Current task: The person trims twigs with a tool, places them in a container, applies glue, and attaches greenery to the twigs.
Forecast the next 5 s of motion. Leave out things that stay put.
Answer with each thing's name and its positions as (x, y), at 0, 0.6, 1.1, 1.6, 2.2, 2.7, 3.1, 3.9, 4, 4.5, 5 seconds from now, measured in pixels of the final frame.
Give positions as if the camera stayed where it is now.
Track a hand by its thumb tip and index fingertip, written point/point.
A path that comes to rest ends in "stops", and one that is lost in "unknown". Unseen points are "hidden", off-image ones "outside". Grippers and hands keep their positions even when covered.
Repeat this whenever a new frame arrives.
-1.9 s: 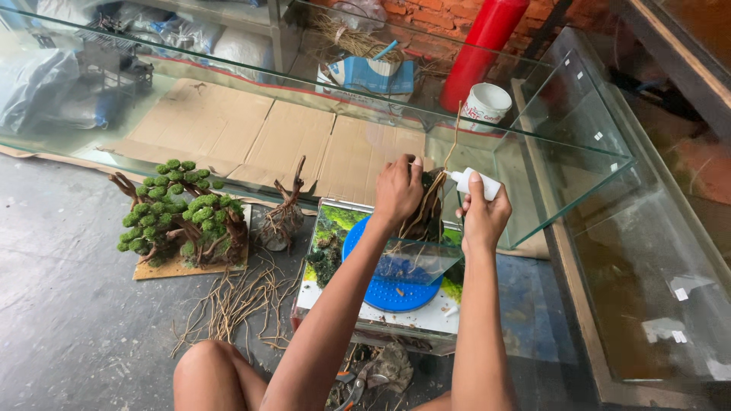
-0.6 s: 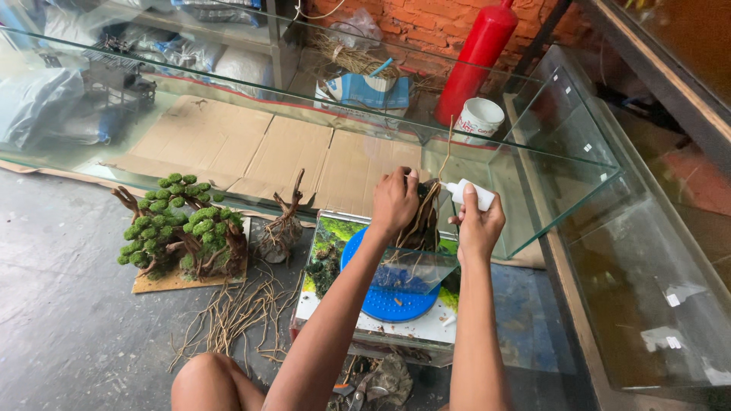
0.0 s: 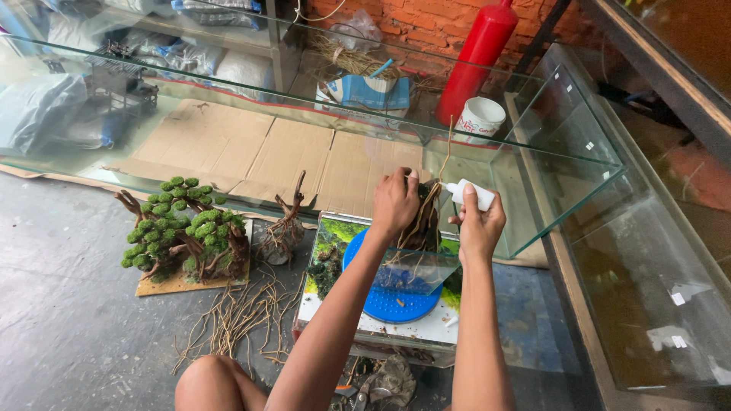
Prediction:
white glue bottle: (472, 195) (473, 196) (473, 196) (474, 196) (473, 196) (474, 196) (474, 196) (475, 196) (477, 197) (490, 230) (458, 289)
right hand: (470, 188)/(471, 195) (470, 187)/(471, 195) (470, 187)/(471, 194) (473, 187)/(473, 194) (470, 187)/(471, 195) (470, 186)/(471, 194) (472, 186)/(472, 193) (472, 186)/(473, 195) (475, 190)/(474, 198) (480, 234)/(489, 223) (446, 294)/(458, 281)

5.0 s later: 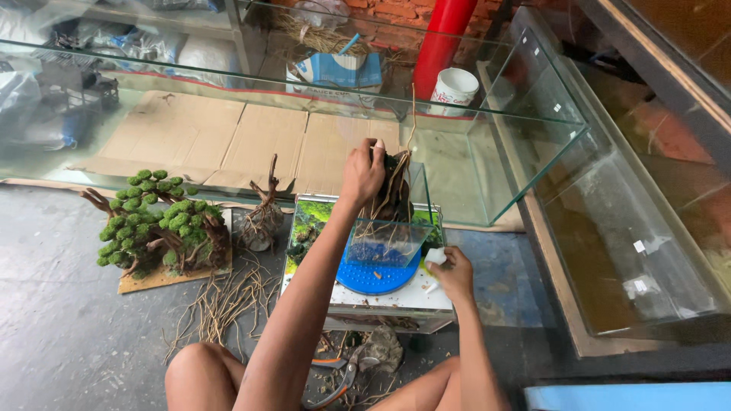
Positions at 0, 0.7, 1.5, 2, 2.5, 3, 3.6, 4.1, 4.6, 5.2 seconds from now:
pliers with black and orange handles: (348, 369) (348, 369) (348, 369) (356, 367) (429, 337) (484, 180) (465, 157) stops
left hand: (379, 142)/(378, 146) (381, 142)/(380, 144) (346, 405)/(338, 395) (353, 396)/(357, 381) outside (438, 186)/(380, 145) (428, 173)/(391, 160) (425, 170)/(391, 159) (424, 170)/(392, 159) (421, 131)/(420, 135)
right hand: (425, 263)/(437, 250) (426, 273)/(442, 257) (364, 386)/(363, 390) (342, 380)/(345, 357) (423, 341)/(400, 352) (476, 192)/(485, 183) (476, 161)/(476, 157) (475, 165)/(476, 160) (477, 167)/(481, 164) (485, 164)/(487, 167)

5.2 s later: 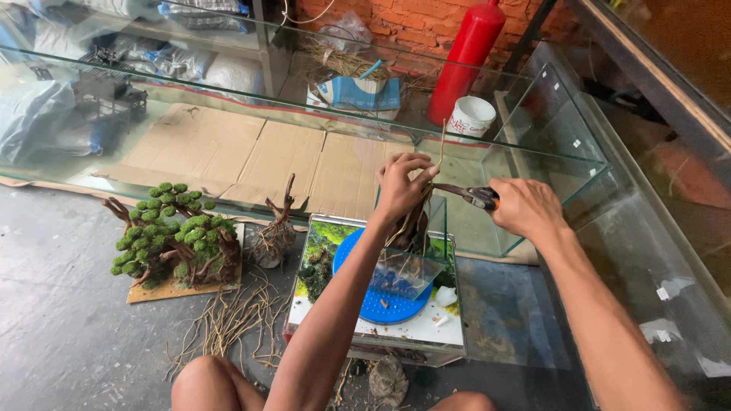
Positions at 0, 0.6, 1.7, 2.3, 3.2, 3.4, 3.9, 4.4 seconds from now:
long thin twig: (442, 150) (441, 148) (414, 154) (420, 147) (408, 150) (405, 149) stops
left hand: (436, 166)/(435, 169) (438, 170)/(434, 174) (428, 173)/(427, 180) (430, 169)/(428, 175) (427, 175)/(424, 178) stops
right hand: (500, 202)/(502, 205) (499, 198)/(502, 203) (506, 204)/(506, 204) (506, 193)/(507, 200) (509, 196)/(510, 198) (500, 193)/(509, 197) (483, 193)/(494, 201) (496, 197)/(498, 196)

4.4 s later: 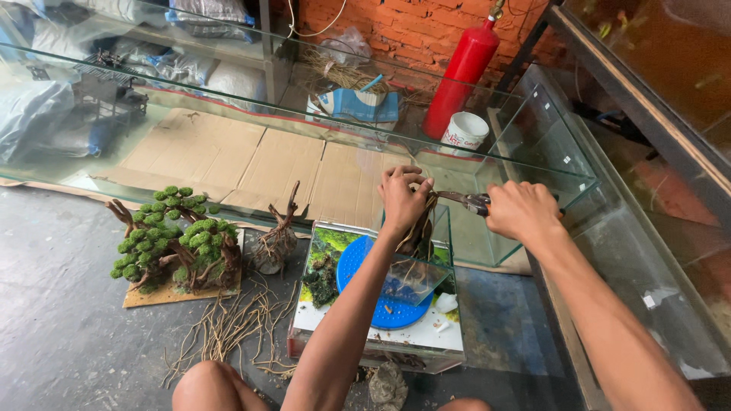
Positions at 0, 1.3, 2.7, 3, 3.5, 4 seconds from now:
pliers with black and orange handles: (477, 203) (479, 201) (454, 195) (448, 193) (495, 177) (380, 389)
long thin twig: (410, 156) (419, 159) (406, 157) (403, 157) (404, 156) (389, 189)
left hand: (431, 180)/(428, 187) (431, 181)/(428, 183) (424, 179)/(423, 184) (424, 177)/(423, 184) (407, 164)/(411, 167) (400, 211)/(398, 221)
right hand: (498, 206)/(499, 205) (500, 208)/(502, 210) (474, 197)/(476, 208) (467, 190)/(467, 205) (499, 188)/(524, 184) (368, 404)/(383, 397)

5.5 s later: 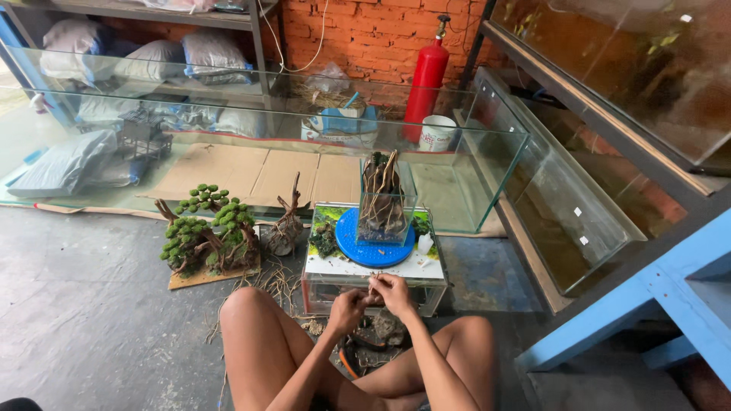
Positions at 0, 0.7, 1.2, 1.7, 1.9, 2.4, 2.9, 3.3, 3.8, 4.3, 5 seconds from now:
long thin twig: (372, 287) (385, 268) (397, 268) (362, 290) (362, 295) (362, 300) (376, 230) (373, 192) (371, 187) (368, 167) (375, 164)
left hand: (373, 298)/(366, 305) (381, 265)/(377, 259) (397, 261)/(396, 260) (370, 294)/(371, 295) (367, 297)/(368, 300) (363, 306)/(366, 303) (377, 234)/(378, 229) (373, 190)/(370, 191) (372, 190)/(367, 198) (371, 174)/(369, 183) (374, 163)/(375, 164)
right hand: (369, 279)/(370, 282) (395, 258)/(395, 261) (401, 271)/(399, 274) (366, 313)/(364, 310) (364, 318)/(362, 315) (359, 321)/(357, 315) (373, 246)/(374, 243) (401, 211)/(402, 193) stops

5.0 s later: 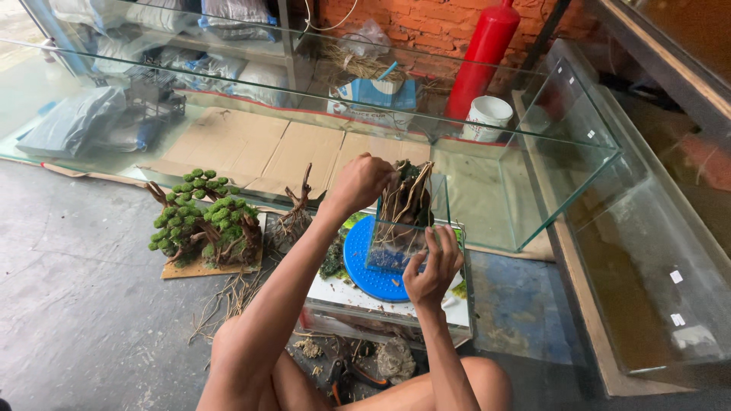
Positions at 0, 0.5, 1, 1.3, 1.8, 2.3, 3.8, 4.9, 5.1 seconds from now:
long thin twig: (395, 177) (400, 180) (407, 163) (398, 177) (396, 185) (398, 181) (423, 195) (414, 182) (413, 186)
left hand: (394, 177)/(396, 177) (399, 185)/(400, 183) (399, 168)/(402, 163) (393, 180)/(398, 179) (393, 186)/(394, 187) (398, 182)/(395, 179) (406, 181)/(398, 179) (417, 183)/(416, 176) (416, 180)/(414, 173)
right hand: (427, 252)/(427, 229) (426, 252)/(427, 229) (426, 252)/(427, 229) (425, 253)/(426, 229) (425, 255)/(426, 230) (426, 253)/(426, 230) (441, 198)/(437, 205) (433, 186)/(433, 185) (419, 193)/(417, 192)

